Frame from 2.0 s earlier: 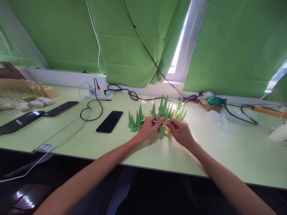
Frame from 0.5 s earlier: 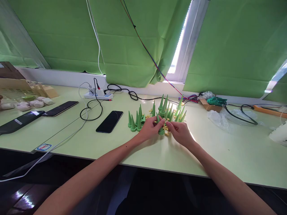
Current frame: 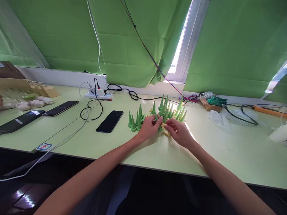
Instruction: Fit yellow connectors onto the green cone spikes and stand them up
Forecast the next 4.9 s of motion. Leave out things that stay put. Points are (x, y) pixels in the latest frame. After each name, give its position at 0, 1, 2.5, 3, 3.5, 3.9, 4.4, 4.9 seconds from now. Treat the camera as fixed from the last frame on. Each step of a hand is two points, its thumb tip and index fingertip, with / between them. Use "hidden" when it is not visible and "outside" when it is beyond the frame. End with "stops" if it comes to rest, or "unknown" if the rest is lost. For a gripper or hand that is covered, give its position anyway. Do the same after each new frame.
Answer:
right hand: (165, 126)/(166, 127) (164, 127)/(167, 131) (166, 124)/(170, 133) (165, 127)/(166, 127) (164, 127)/(169, 132) (164, 126)/(166, 130) (164, 127)/(166, 129) (164, 128)/(169, 133)

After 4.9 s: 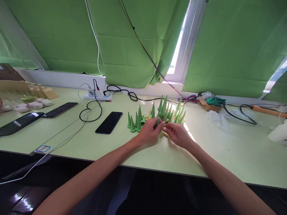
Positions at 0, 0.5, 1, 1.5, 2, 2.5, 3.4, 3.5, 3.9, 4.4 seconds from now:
green cone spike: (158, 123) (159, 123) (158, 122) (158, 124) (158, 124) (159, 125) (161, 125) (161, 124) (165, 124) (180, 113)
small yellow connector: (164, 127) (164, 127) (164, 126) (163, 130) (163, 132) (163, 133) (162, 129) (162, 128) (162, 126) hidden
left hand: (164, 123)/(161, 129) (165, 124)/(162, 130) (164, 120)/(161, 127) (163, 119)/(163, 125) (164, 121)/(164, 127) (165, 122)/(163, 128) (165, 125)/(172, 123) (165, 125)/(171, 122) (159, 124)/(159, 127) (170, 140)/(163, 148)
right hand: (164, 129)/(168, 134) (164, 128)/(172, 135) (163, 127)/(169, 134) (160, 132)/(163, 130) (162, 132)/(164, 135) (163, 133)/(164, 135) (163, 132)/(166, 134) (162, 132)/(166, 135) (163, 128)/(170, 134) (176, 114)/(178, 120)

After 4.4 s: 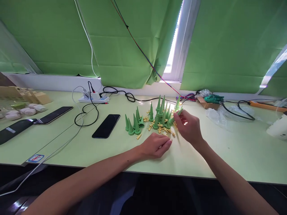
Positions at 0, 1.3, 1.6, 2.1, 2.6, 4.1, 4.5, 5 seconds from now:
green cone spike: (179, 113) (185, 107) (185, 107) (186, 108) hidden (184, 111) stops
left hand: (170, 142)/(163, 150) (174, 148)/(162, 151) (174, 148)/(163, 151) (174, 148)/(163, 151) (175, 148)/(163, 150) (169, 136)/(168, 139) (166, 130)/(164, 127) (166, 130)/(162, 132)
right hand: (174, 114)/(177, 121) (182, 106)/(187, 112) (181, 107)/(186, 112) (180, 107)/(186, 112) (183, 107)/(183, 109) (172, 114)/(176, 121) (167, 119)/(175, 127) (169, 116)/(172, 127)

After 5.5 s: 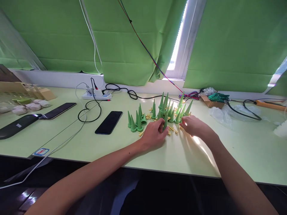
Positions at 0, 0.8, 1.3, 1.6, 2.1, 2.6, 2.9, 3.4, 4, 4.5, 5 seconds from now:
green cone spike: (165, 121) (166, 121) (167, 123) (167, 124) (164, 123) (161, 121) (160, 121) (160, 120) (161, 120) stops
small yellow connector: (182, 124) (175, 125) (172, 128) (171, 127) (169, 120) (166, 122) stops
left hand: (168, 128)/(162, 130) (168, 127)/(163, 130) (170, 129)/(164, 132) (170, 130)/(166, 133) (168, 123)/(164, 128) (164, 118)/(159, 124) (162, 117)/(157, 123) (163, 117)/(157, 123) (165, 120)/(159, 124) stops
right hand: (181, 124)/(184, 128) (176, 124)/(175, 127) (172, 129)/(173, 128) (173, 127)/(173, 129) (171, 122)/(172, 124) (167, 123)/(170, 126) (167, 124)/(170, 127) (167, 125)/(170, 127) (166, 125)/(167, 126) (167, 124)/(170, 129) (168, 123)/(173, 130)

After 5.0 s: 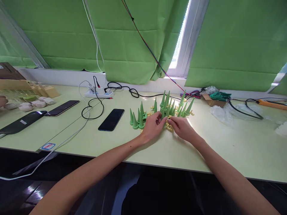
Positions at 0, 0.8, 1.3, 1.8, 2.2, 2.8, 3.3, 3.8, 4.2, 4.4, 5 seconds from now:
green cone spike: (164, 117) (166, 115) (167, 114) (166, 120) (168, 122) (169, 115) (168, 118) (168, 119) (168, 117) stops
small yellow connector: (168, 120) (169, 119) (171, 116) stops
left hand: (167, 118)/(162, 122) (168, 119)/(163, 123) (168, 120)/(165, 114) (166, 113)/(163, 123) (170, 118)/(165, 121) (171, 120)/(167, 115) (165, 112)/(163, 127) (168, 116)/(163, 125) (170, 121)/(167, 122) (169, 120)/(168, 119) (167, 114)/(165, 128)
right hand: (169, 120)/(174, 128) (168, 120)/(174, 128) (170, 115)/(175, 124) (170, 117)/(172, 122) (171, 115)/(178, 124) (174, 113)/(178, 123) (172, 116)/(174, 123) (172, 116)/(177, 125) (171, 115)/(178, 125) (171, 115)/(178, 124) (171, 116)/(174, 124)

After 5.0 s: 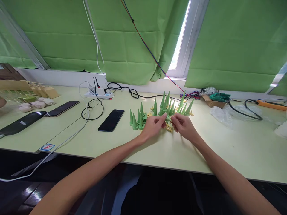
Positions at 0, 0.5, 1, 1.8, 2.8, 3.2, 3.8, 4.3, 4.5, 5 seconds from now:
green cone spike: (168, 116) (170, 123) (169, 116) (168, 119) (169, 117) (170, 114) (168, 120) (168, 121) (168, 117) (169, 114)
left hand: (167, 114)/(164, 129) (172, 121)/(166, 125) (171, 123)/(166, 119) (165, 114)/(167, 129) (170, 121)/(171, 120) (167, 116)/(166, 116) (166, 115)/(164, 128) (171, 122)/(166, 117) (170, 121)/(167, 115) (162, 112)/(164, 126)

